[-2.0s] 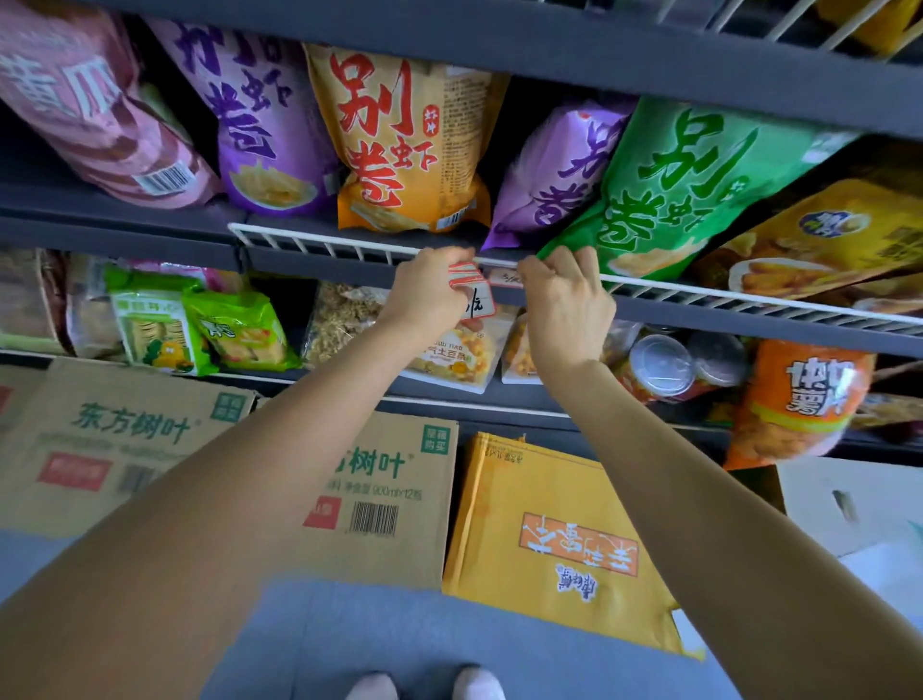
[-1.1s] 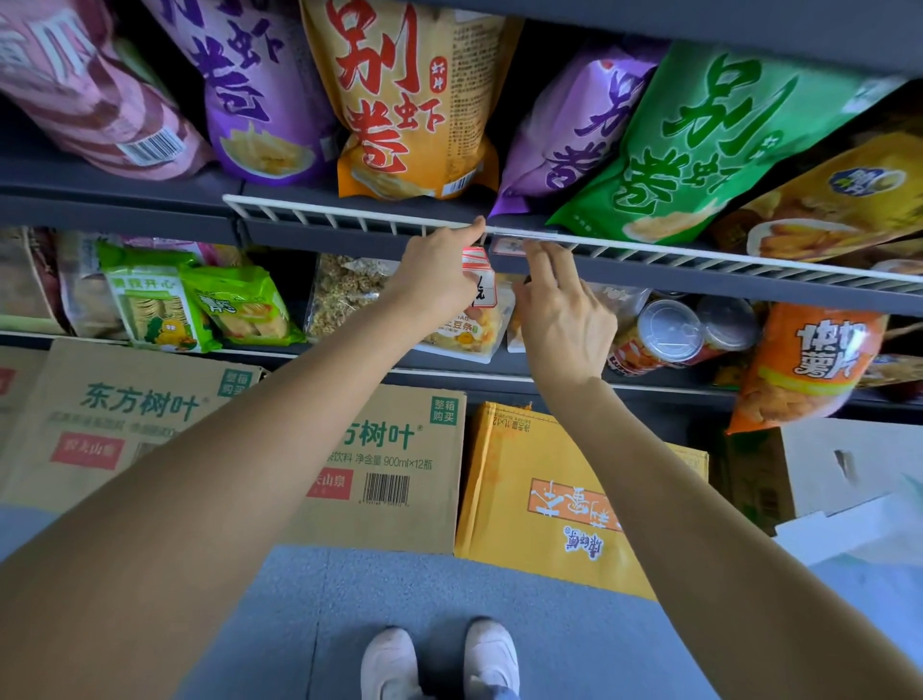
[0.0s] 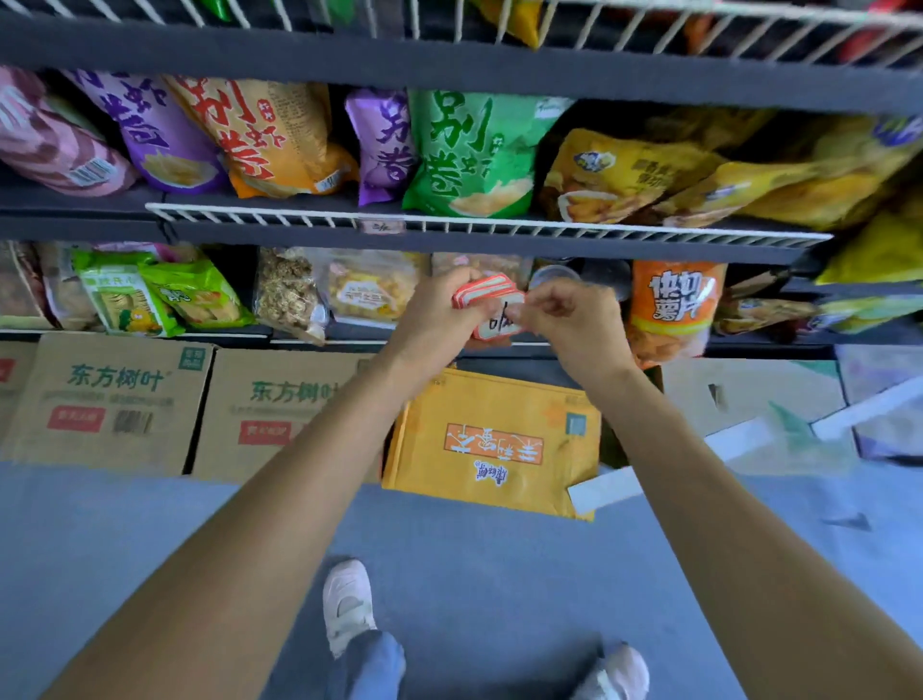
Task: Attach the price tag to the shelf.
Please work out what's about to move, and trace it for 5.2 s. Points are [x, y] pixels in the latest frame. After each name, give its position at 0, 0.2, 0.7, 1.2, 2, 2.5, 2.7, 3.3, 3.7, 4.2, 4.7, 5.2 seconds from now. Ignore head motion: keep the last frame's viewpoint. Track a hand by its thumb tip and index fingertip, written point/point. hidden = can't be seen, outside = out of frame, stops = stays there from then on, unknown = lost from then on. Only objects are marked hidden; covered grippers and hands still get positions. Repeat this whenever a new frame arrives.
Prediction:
stack of red-bordered price tags: [483, 300] [659, 336] outside outside outside outside outside outside outside [429, 26] [358, 23] [339, 90]
price tag marked 6: [499, 316] [695, 356] outside outside outside outside outside outside outside outside outside outside
left hand: [499, 296]/[500, 290] [674, 329]/[666, 325] outside outside outside outside outside outside outside [404, 17]/[401, 19] [333, 0]/outside [311, 77]/outside
right hand: [504, 307]/[517, 316] [690, 345]/[692, 356] outside outside outside outside outside outside outside outside outside outside

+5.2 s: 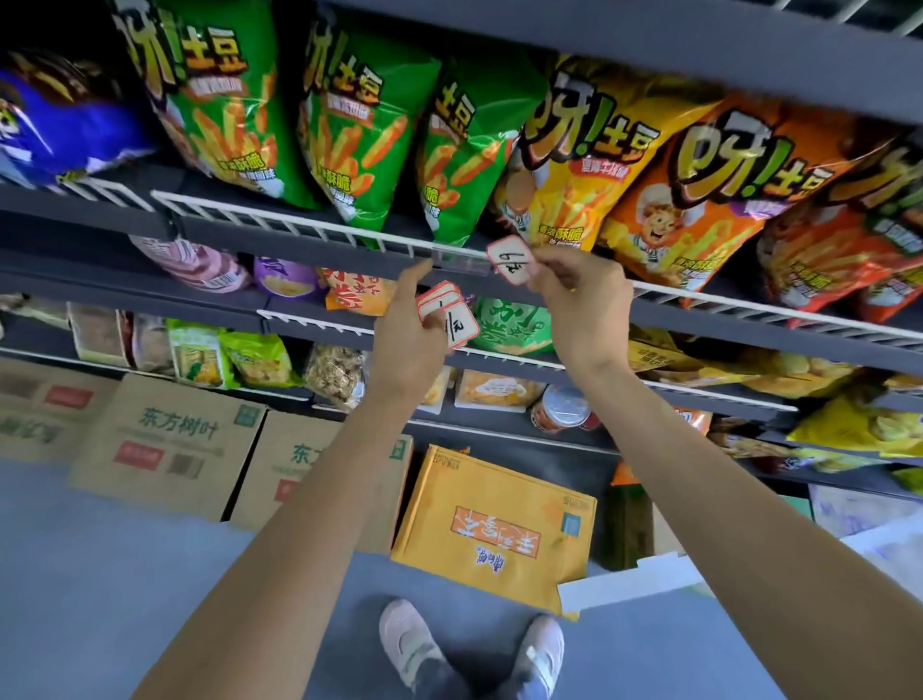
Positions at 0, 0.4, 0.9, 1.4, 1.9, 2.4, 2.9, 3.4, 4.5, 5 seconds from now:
stack of red-bordered price tags: [450, 316] [427, 331] [424, 329] [419, 323] [418, 321] [417, 319] [420, 320] [418, 322] outside outside
price tag marked 6: [511, 260] [464, 257] [455, 260] [454, 259] [454, 259] [453, 258] [452, 257] [448, 258] [448, 258] hidden
price tag marked 7: hidden hidden hidden hidden hidden hidden hidden [427, 330] outside outside
left hand: [434, 309]/[428, 254] [406, 329]/[426, 264] [406, 325]/[428, 262] [412, 321]/[431, 260] [413, 322]/[431, 261] [410, 317]/[432, 259] [413, 319]/[430, 256] [411, 315]/[406, 252] outside outside
right hand: [538, 263]/[525, 253] [500, 255]/[487, 251] [500, 280]/[487, 276] [507, 280]/[480, 281] [510, 277]/[486, 278] [510, 322]/[478, 268] [500, 331]/[483, 283] [499, 308]/[475, 259] outside outside

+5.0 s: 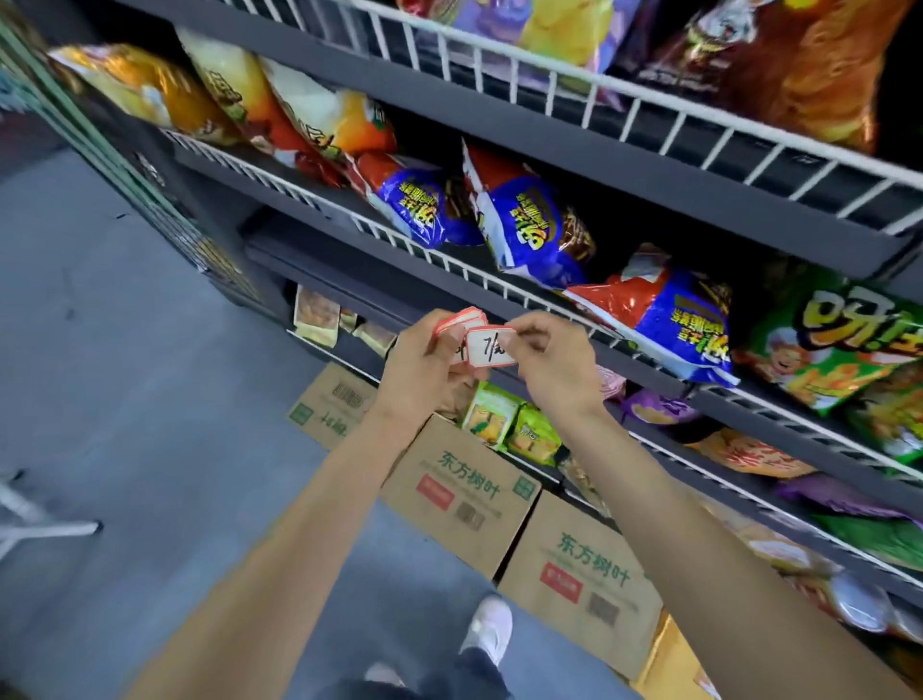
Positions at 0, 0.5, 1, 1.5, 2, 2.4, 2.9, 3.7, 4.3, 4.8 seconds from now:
stack of red-bordered price tags: [459, 329] [338, 258] [329, 231] [306, 237] [296, 241] [298, 240] [297, 237] [295, 233] [293, 235] [275, 217]
price tag marked 7: [490, 346] [382, 280] [353, 230] [348, 211] [341, 221] [346, 221] [349, 224] stops
left hand: [457, 324]/[478, 321] [326, 250]/[342, 250] [313, 218]/[322, 198] [289, 232]/[314, 210] [278, 245]/[314, 213] [283, 244]/[315, 214] [284, 238]/[314, 213] [282, 232]/[312, 205] [286, 228]/[314, 190] [264, 204]/[279, 203]
right hand: [503, 333]/[497, 333] [386, 276]/[379, 273] [352, 219]/[345, 225] [342, 201]/[341, 203] [332, 202]/[342, 204] [343, 221]/[342, 213] [355, 243]/[344, 221] [337, 260]/[341, 220] [348, 269]/[343, 213] [316, 245]/[324, 197]

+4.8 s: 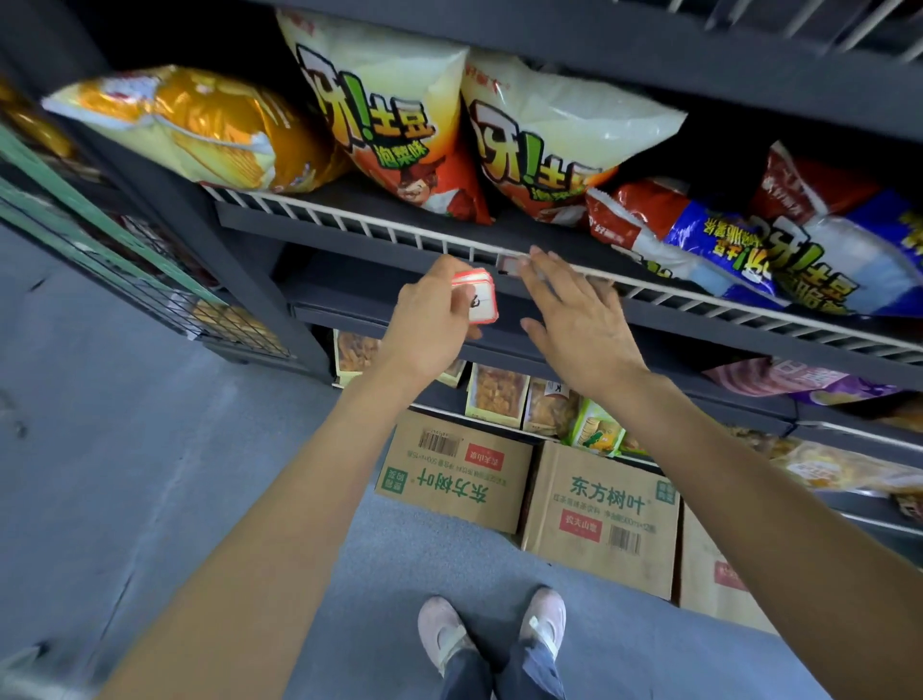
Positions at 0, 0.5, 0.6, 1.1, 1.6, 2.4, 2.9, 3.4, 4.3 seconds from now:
stack of red-bordered price tags: [476, 296] [538, 153] [572, 79] [747, 11] [772, 57] [688, 108] [676, 117] [685, 113] [803, 28]
price tag marked 8: [480, 302] [556, 180] [610, 112] outside outside outside [798, 1] [788, 0] outside
left hand: [462, 282]/[471, 274] [550, 133]/[572, 138] [583, 56]/[611, 68] outside [775, 0]/outside [667, 51]/outside [657, 53]/outside [671, 49]/outside outside
right hand: [525, 318]/[525, 251] [555, 149]/[571, 155] [612, 83]/[619, 94] outside outside outside [895, 66]/[878, 21] [876, 59]/outside [812, 124]/outside

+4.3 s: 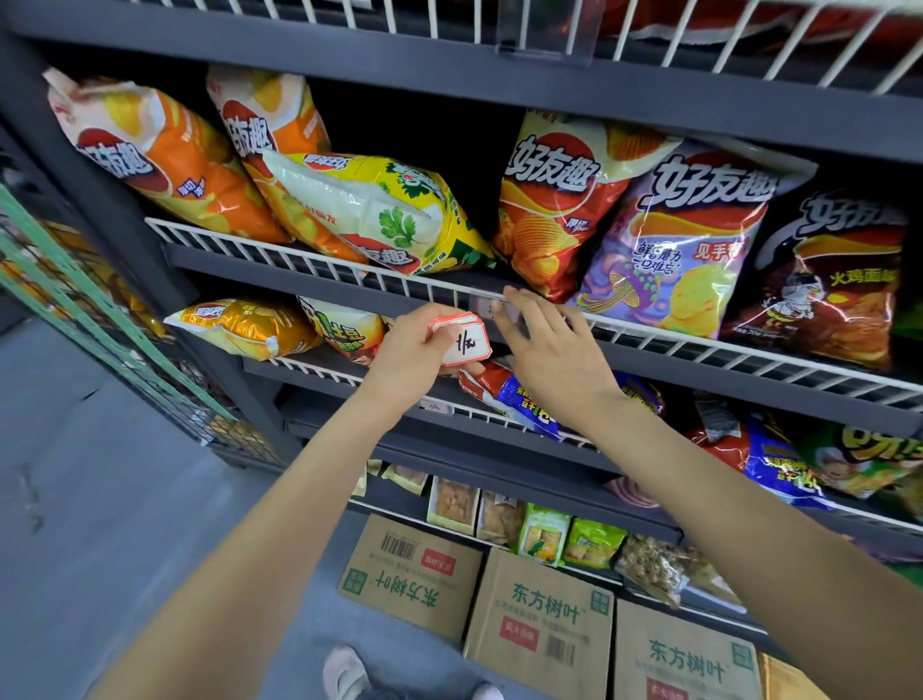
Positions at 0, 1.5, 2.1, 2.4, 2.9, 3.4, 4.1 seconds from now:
stack of red-bordered price tags: [461, 339] outside outside outside outside outside outside
price tag marked 9: [466, 343] outside outside outside outside outside outside
left hand: [452, 324]/[470, 312] outside outside outside outside outside outside
right hand: [518, 355]/[505, 303] outside outside outside outside outside outside

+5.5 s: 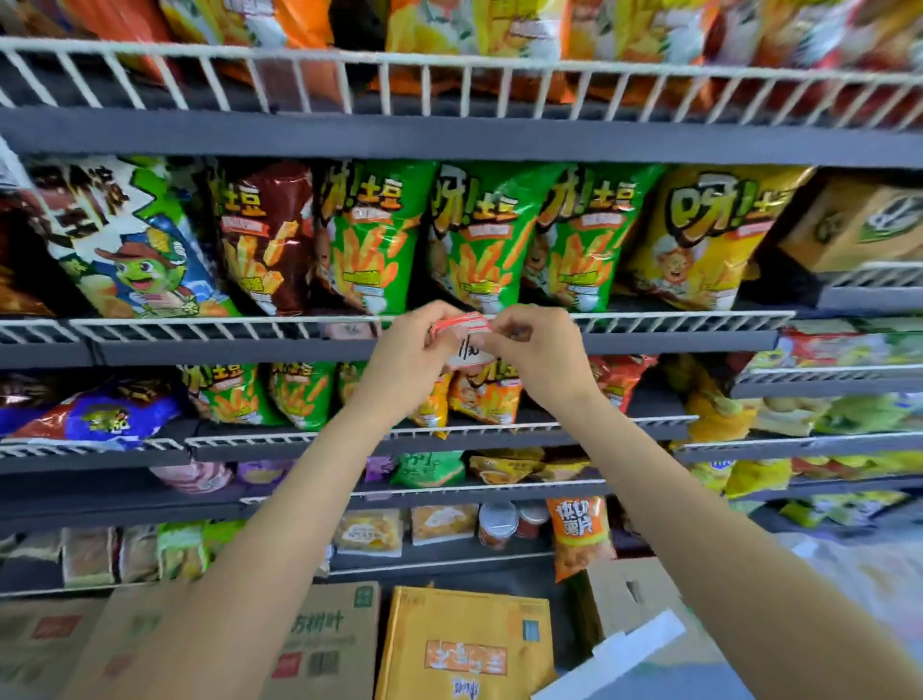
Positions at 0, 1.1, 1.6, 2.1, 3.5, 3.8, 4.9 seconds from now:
stack of red-bordered price tags: [461, 338] outside outside outside outside outside outside
price tag marked 7: [470, 346] outside outside outside outside outside outside
left hand: [465, 323]/[476, 322] outside outside outside outside outside outside
right hand: [471, 331]/[487, 347] outside outside outside outside outside outside

